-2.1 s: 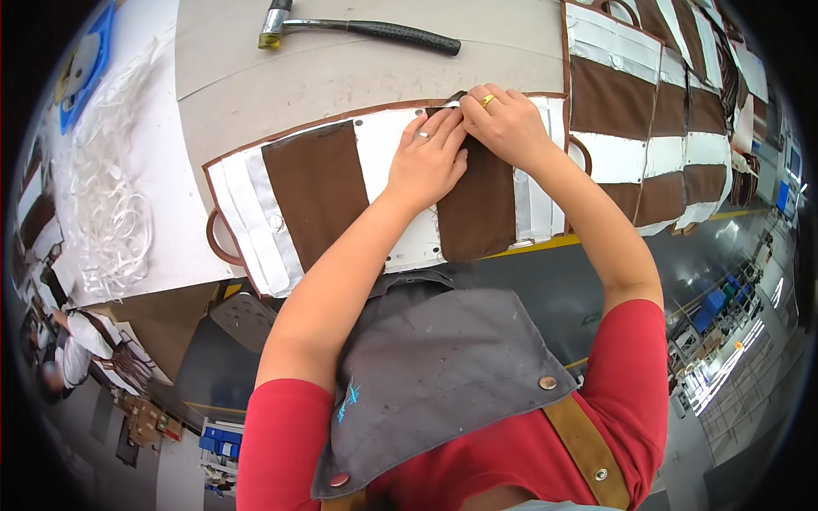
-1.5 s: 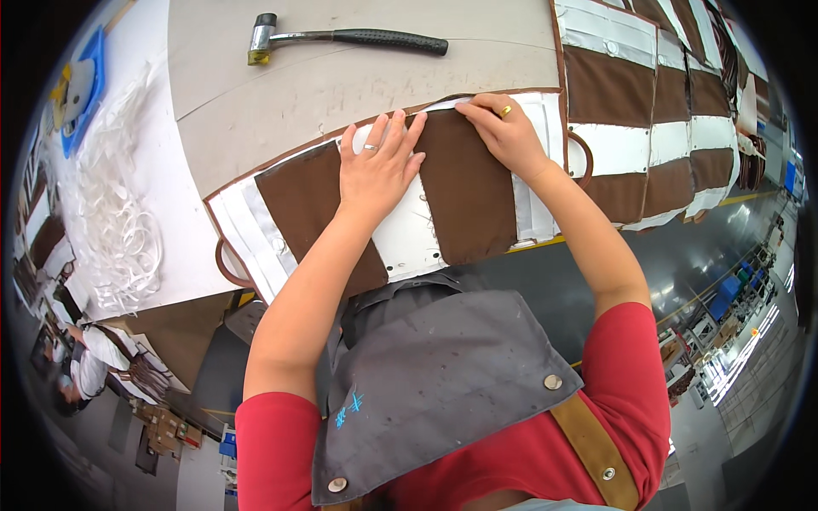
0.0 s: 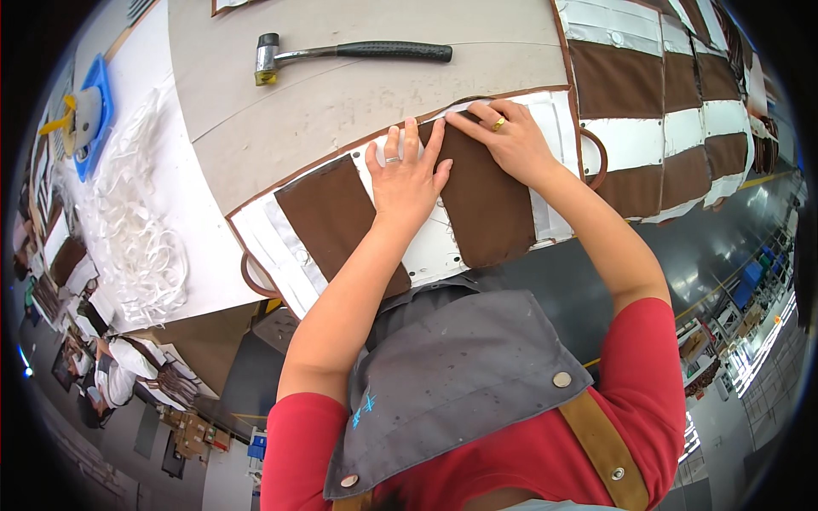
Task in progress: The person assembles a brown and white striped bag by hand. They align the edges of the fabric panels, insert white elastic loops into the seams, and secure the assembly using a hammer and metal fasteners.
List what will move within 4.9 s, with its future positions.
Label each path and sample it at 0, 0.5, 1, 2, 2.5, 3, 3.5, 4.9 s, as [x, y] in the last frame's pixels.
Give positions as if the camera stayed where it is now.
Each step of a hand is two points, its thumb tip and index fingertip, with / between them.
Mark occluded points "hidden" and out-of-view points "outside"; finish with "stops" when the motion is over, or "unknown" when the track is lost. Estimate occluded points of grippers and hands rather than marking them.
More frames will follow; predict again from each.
left hand: [443, 161]/[439, 125] [443, 162]/[435, 122] [444, 159]/[438, 119] [442, 160]/[432, 120] [450, 155]/[444, 116] [454, 152]/[448, 113] [463, 147]/[461, 108] [449, 168]/[439, 128]
right hand: [487, 131]/[454, 112] [482, 131]/[448, 112] [476, 121]/[449, 102] [495, 109]/[477, 87] [491, 122]/[468, 106] [503, 112]/[487, 92] [501, 126]/[482, 101] [480, 136]/[460, 107]

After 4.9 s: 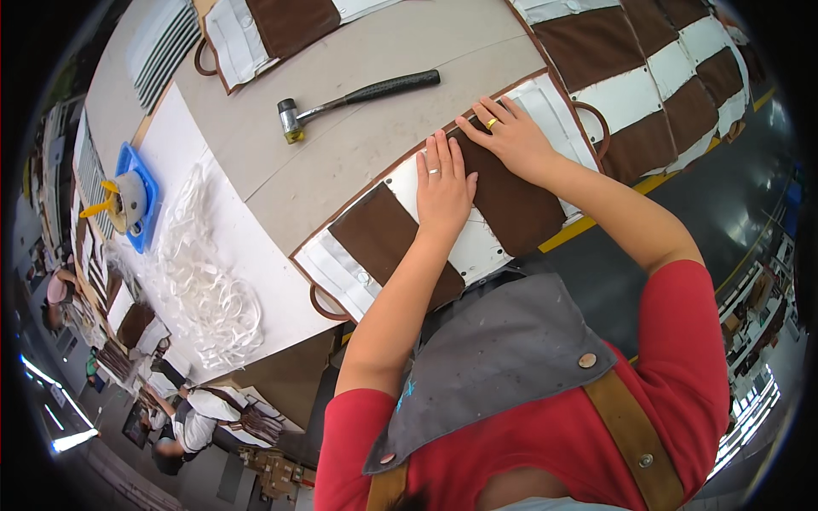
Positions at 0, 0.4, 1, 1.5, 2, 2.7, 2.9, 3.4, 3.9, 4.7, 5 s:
brown and white striped bag panel: [450, 204] [450, 204] [450, 204] [450, 204] [450, 204] [450, 204] [450, 204] [450, 204] [452, 210] [264, 221] [387, 182]
left hand: [471, 173]/[451, 140] [438, 191]/[426, 166] [468, 163]/[442, 131] [501, 153]/[486, 117] [426, 193]/[414, 169] [361, 230]/[335, 214] [354, 241]/[333, 226] [343, 239]/[325, 227] [325, 277]/[307, 271] [192, 404]/[179, 394] [275, 286]/[265, 282]
right hand: [489, 137]/[462, 117] [493, 131]/[470, 109] [507, 123]/[491, 106] [515, 116]/[492, 98] [471, 118]/[455, 102] [357, 199]/[343, 205] [347, 200]/[334, 202] [340, 209]/[327, 218] [351, 207]/[349, 193] [490, 222]/[419, 131] [522, 239]/[524, 247]

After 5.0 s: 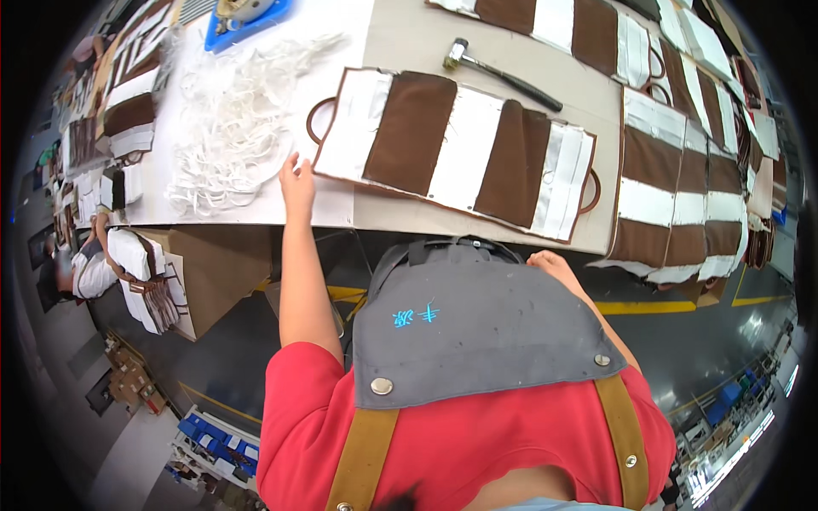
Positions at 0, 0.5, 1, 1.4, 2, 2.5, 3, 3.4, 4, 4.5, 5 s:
white elastic strip: hidden hidden hidden hidden hidden hidden hidden hidden hidden [322, 25] outside
left hand: [306, 159]/[296, 152] [327, 168]/[320, 158] [326, 173]/[326, 165] [323, 210]/[320, 202] [404, 148]/[402, 120] [403, 136]/[394, 108] [400, 137]/[392, 110] [392, 143]/[380, 117] [383, 113]/[379, 100] [286, 79]/[280, 65] [279, 94]/[279, 79]
right hand: [534, 252]/[531, 261] [575, 213]/[588, 198] [579, 193]/[586, 188] [583, 184]/[587, 181] [469, 140]/[465, 116] [523, 143]/[527, 119] [530, 120]/[531, 117] [538, 109]/[541, 106] [351, 50]/[347, 48] [322, 18]/[328, 17] outside

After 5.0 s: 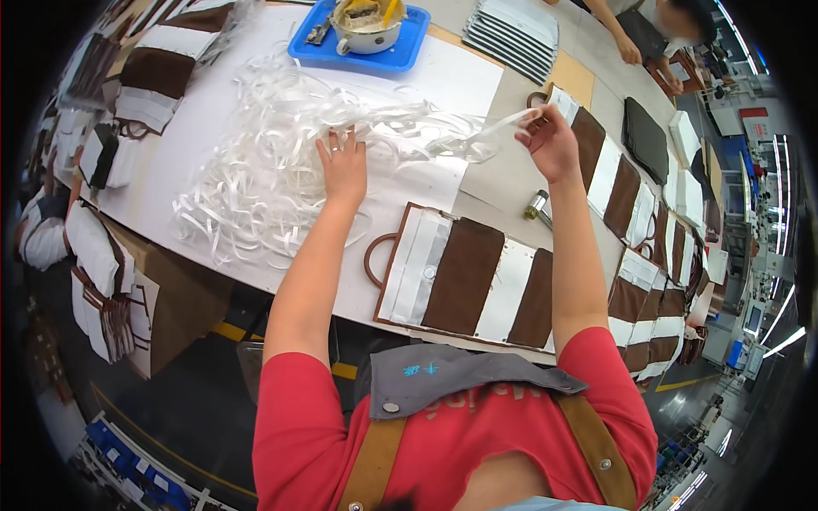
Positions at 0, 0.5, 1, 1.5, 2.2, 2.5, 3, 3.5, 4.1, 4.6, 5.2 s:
white elastic strip: [505, 124] [486, 127] [470, 130] [706, 246] [506, 297] [506, 283] [498, 325] [497, 278] [508, 244] [501, 239] [510, 260]
left hand: [353, 160]/[357, 142] [354, 161]/[369, 131] [356, 163]/[357, 137] [348, 152]/[342, 126] [510, 297]/[513, 305] [424, 269]/[434, 282] [497, 326]/[502, 319] [427, 257]/[431, 253] [440, 222]/[439, 217] [433, 218]/[427, 210] [431, 239]/[429, 230]
right hand: [541, 107]/[533, 111] [501, 130]/[499, 131] [500, 118]/[499, 121] [695, 239]/[690, 249] [529, 317]/[519, 318] [575, 302]/[565, 304] [518, 336]/[507, 331] [558, 297]/[551, 289] [555, 262]/[555, 261] [556, 259]/[559, 256] [451, 232]/[450, 231]

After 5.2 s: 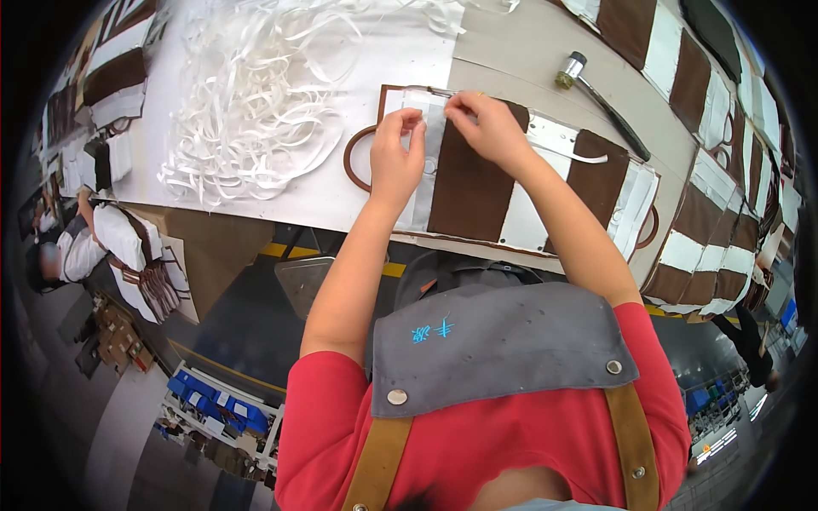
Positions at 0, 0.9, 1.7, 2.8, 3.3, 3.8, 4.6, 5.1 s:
left hand: [422, 125]/[418, 115] [414, 132]/[421, 112] [418, 133]/[429, 113] [404, 115]/[399, 98] [408, 130]/[425, 113] [409, 130]/[426, 112] [410, 129]/[424, 114] [404, 123]/[411, 98]
right hand: [448, 113]/[451, 111] [436, 93]/[445, 97] stops

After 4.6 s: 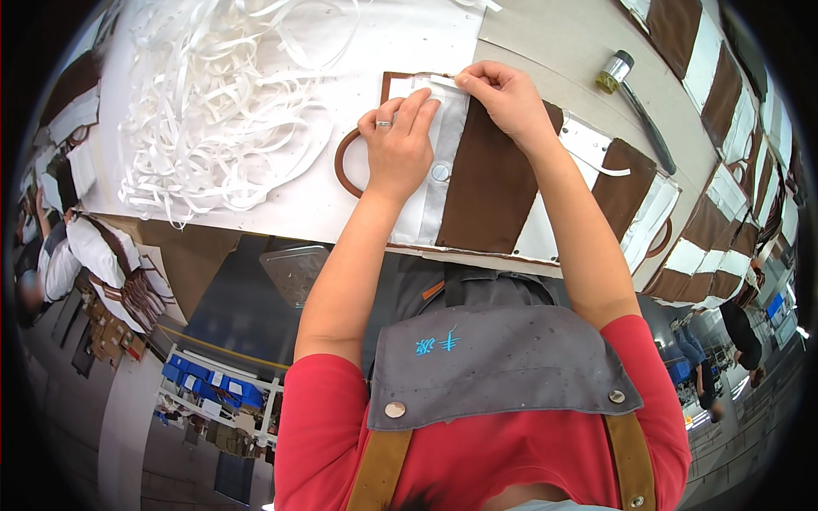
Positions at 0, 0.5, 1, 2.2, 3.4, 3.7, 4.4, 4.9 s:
white elastic strip: [578, 157] [576, 154] [572, 148] [444, 90] [443, 81] [443, 82] [440, 88] [451, 97]
left hand: [414, 120]/[434, 104] [407, 112]/[418, 83] [414, 113]/[409, 84] [419, 118]/[431, 98] [421, 121]/[434, 102] [422, 121]/[434, 102] [416, 123]/[427, 106] [423, 117]/[430, 100]
right hand: [457, 79]/[457, 84] [450, 79]/[456, 84] [432, 78]/[439, 62] [455, 81]/[457, 92] [452, 82]/[467, 102] [452, 82]/[467, 102] [449, 82]/[462, 100] [467, 107]/[477, 117]

